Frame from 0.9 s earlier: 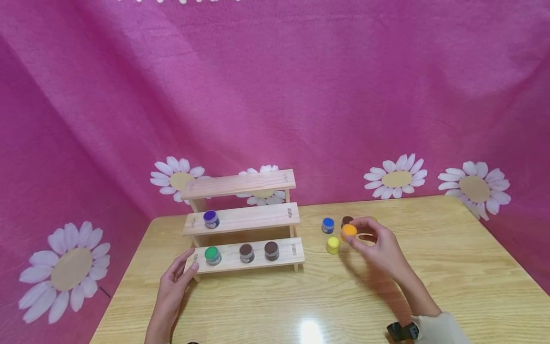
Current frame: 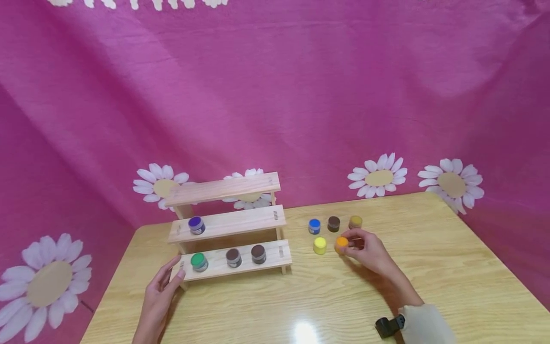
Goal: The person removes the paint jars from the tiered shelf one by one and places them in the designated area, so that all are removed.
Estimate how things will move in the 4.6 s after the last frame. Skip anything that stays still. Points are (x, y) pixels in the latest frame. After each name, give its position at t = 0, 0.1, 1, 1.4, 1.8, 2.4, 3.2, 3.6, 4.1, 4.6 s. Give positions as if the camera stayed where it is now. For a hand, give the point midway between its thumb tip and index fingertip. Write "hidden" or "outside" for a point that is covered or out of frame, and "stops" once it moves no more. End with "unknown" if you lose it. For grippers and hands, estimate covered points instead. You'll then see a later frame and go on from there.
purple paint jar: (196, 226) (196, 226) (196, 226) (196, 226) (196, 226) (196, 226) (198, 224) (208, 223) (233, 225) (263, 227)
right hand: (340, 240) (341, 240) (328, 225) (281, 225) (235, 222) (203, 221) (203, 220) (213, 221) (237, 222) (265, 225)

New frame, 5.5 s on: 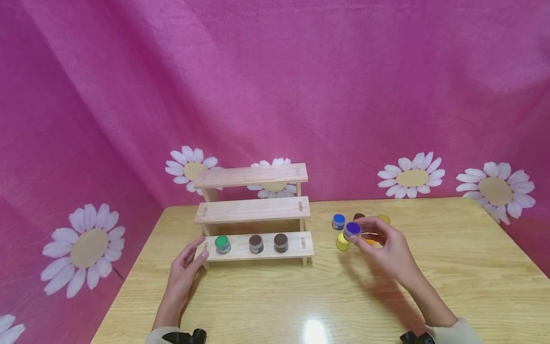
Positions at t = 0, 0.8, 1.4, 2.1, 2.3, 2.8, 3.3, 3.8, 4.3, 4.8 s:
purple paint jar: (352, 231) (389, 230) (388, 241) stops
right hand: (353, 228) (388, 227) (386, 237) (393, 233) (393, 226) (371, 227) (347, 233) (315, 233) (292, 236) (282, 237)

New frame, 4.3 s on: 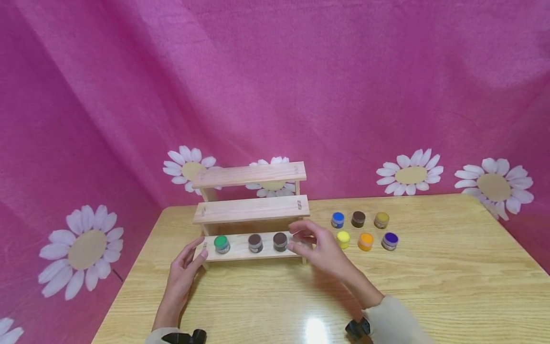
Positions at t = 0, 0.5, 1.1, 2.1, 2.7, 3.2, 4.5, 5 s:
brown paint jar: (280, 242) (280, 241) (281, 240) (314, 252) (333, 258) (345, 259) stops
right hand: (291, 235) (282, 236) (283, 237) (313, 247) (331, 253) (342, 254) (337, 245) (314, 243)

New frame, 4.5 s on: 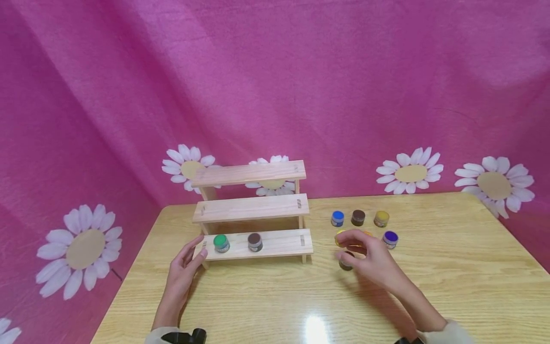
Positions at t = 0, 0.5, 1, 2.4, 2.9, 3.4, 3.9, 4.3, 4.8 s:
brown paint jar: (254, 242) (254, 242) (254, 242) (255, 241) (256, 241) (271, 242) (298, 248) (322, 254) (349, 257)
right hand: (336, 244) (314, 242) (291, 237) (257, 237) (258, 237) (273, 239) (297, 245) (322, 251) (346, 252)

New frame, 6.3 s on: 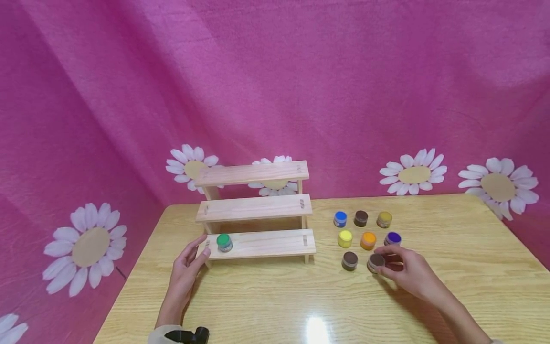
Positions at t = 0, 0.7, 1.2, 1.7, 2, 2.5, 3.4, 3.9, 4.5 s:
green paint jar: (224, 243) (224, 243) (224, 243) (224, 243) (224, 243) (224, 243) (224, 241) (225, 241) (242, 241)
right hand: (374, 258) (356, 243) (327, 240) (295, 236) (278, 235) (254, 235) (229, 237) (228, 239) (245, 238)

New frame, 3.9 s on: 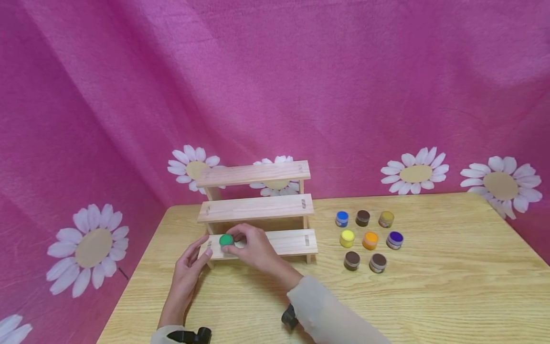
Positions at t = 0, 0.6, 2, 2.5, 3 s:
green paint jar: (227, 242) (244, 242) (359, 253) (393, 250) (404, 255)
right hand: (230, 239) (247, 239) (356, 249) (389, 247) (398, 250)

